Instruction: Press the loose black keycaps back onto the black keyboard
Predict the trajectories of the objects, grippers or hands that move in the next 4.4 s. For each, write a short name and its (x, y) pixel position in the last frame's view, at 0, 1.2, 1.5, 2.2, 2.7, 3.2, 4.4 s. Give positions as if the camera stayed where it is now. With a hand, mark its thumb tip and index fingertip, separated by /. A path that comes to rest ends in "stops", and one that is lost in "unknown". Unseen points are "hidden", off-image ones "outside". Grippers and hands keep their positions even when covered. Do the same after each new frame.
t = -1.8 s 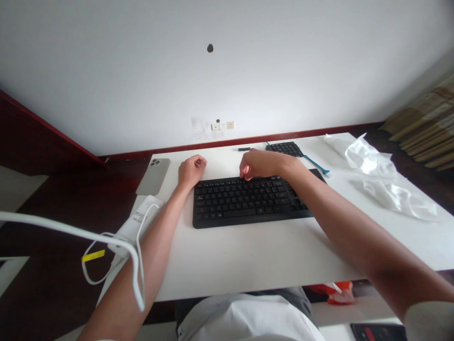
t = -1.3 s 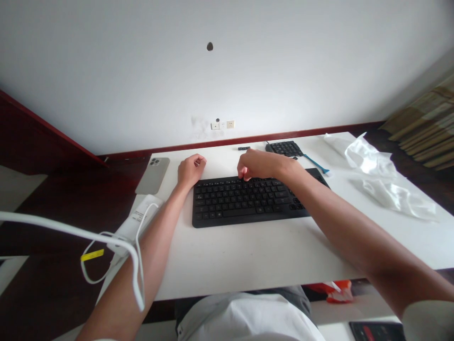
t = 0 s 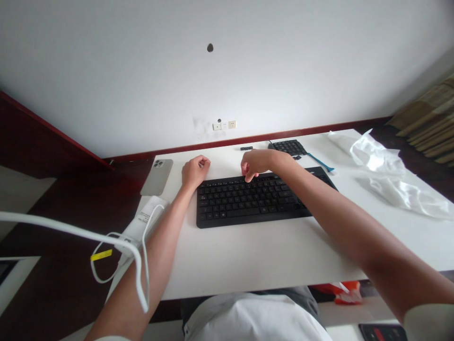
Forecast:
black keycap: (243, 149) (243, 149) (243, 149) (242, 149) (244, 153) (248, 161) (246, 165)
right hand: (248, 182)/(247, 178) (246, 151)/(239, 139) (244, 151)/(239, 146) (243, 153)/(240, 150) (246, 155)/(242, 154) (251, 162)/(248, 162) (256, 159)/(247, 167)

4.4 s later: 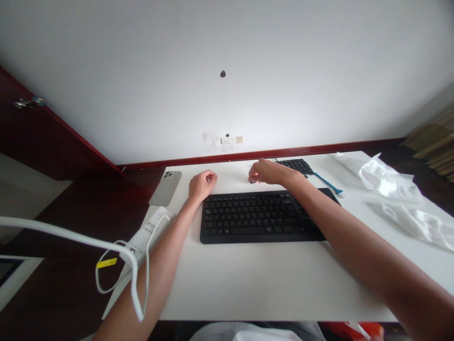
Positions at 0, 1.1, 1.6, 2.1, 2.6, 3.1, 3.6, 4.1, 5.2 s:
black keycap: (252, 182) (254, 183) (258, 192) (257, 195) (256, 196) (257, 198) (259, 199) (258, 199) hidden
right hand: (261, 177)/(253, 184) (257, 184)/(253, 184) (264, 193)/(259, 194) (261, 197)/(257, 196) (263, 195)/(259, 198) (260, 198)/(260, 199) (259, 199)/(257, 194) (259, 200)/(255, 194) (264, 173)/(259, 170)

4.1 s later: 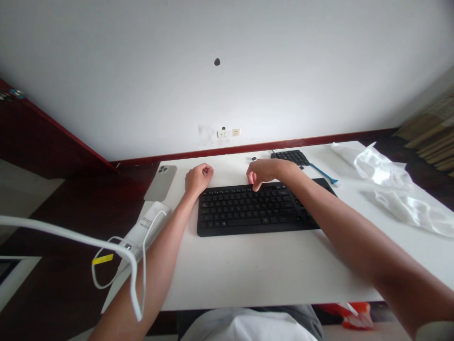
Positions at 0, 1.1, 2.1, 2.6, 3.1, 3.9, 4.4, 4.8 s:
black keycap: hidden (255, 162) (255, 170) (254, 169) (254, 170) (255, 171) (260, 183) (259, 186)
right hand: (255, 192)/(252, 186) (261, 165)/(256, 162) (258, 167)/(255, 168) (257, 173)/(252, 170) (262, 170)/(253, 169) (257, 172)/(254, 172) (265, 188)/(263, 187) (264, 188)/(261, 188)

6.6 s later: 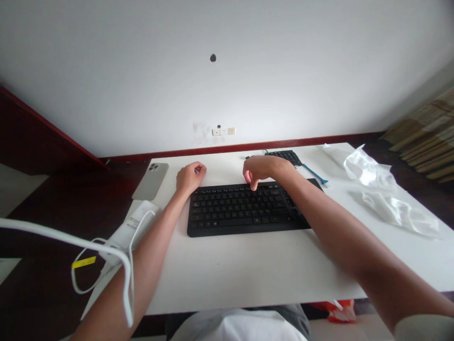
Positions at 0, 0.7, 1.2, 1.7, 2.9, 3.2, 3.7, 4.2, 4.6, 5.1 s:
black pen-shaped tool: (271, 172) (271, 172) (271, 172) (271, 172) (271, 172) (271, 172) (271, 172) (271, 172) (269, 161) (252, 168)
black keycap: (248, 157) (247, 157) (256, 162) (261, 186) (260, 187) (259, 188) (257, 189) (257, 189) hidden hidden
right hand: (253, 191)/(251, 185) (250, 161)/(243, 159) (258, 164)/(256, 162) (262, 186)/(262, 186) (263, 186)/(258, 187) (265, 187)/(257, 191) (269, 190)/(257, 194) (266, 187)/(258, 191) (266, 176)/(264, 169) (263, 177)/(260, 173)

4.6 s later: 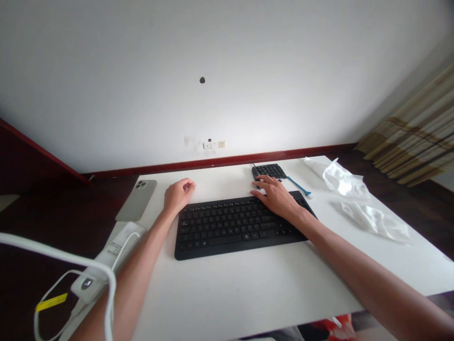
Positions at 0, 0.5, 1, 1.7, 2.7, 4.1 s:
black keyboard: (247, 224) (247, 224) (247, 224) (247, 224) (234, 225) hidden
black pen-shaped tool: (256, 175) (241, 183) stops
left hand: (194, 186)/(194, 188) (194, 185)/(194, 188) (193, 185)/(194, 188) (196, 185)/(196, 188) (221, 252)/(239, 209) unknown
right hand: (254, 190)/(252, 183) (251, 192)/(248, 188) (275, 187)/(276, 190) (280, 188)/(283, 191) (274, 196)/(279, 195) (270, 186)/(265, 186)

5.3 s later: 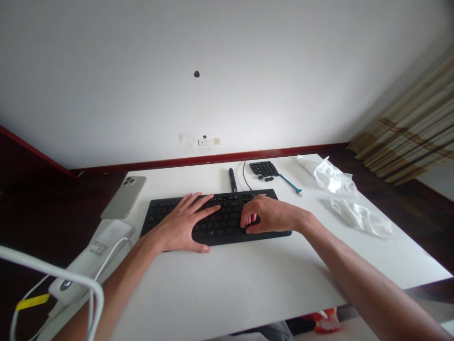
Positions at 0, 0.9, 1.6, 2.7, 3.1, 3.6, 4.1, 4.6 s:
right hand: (248, 232)/(245, 233) (247, 230)/(242, 234) (250, 226)/(245, 236) (247, 230)/(243, 231) (245, 231)/(242, 236) (247, 227)/(248, 239) (247, 231)/(243, 235) (254, 200)/(252, 199)

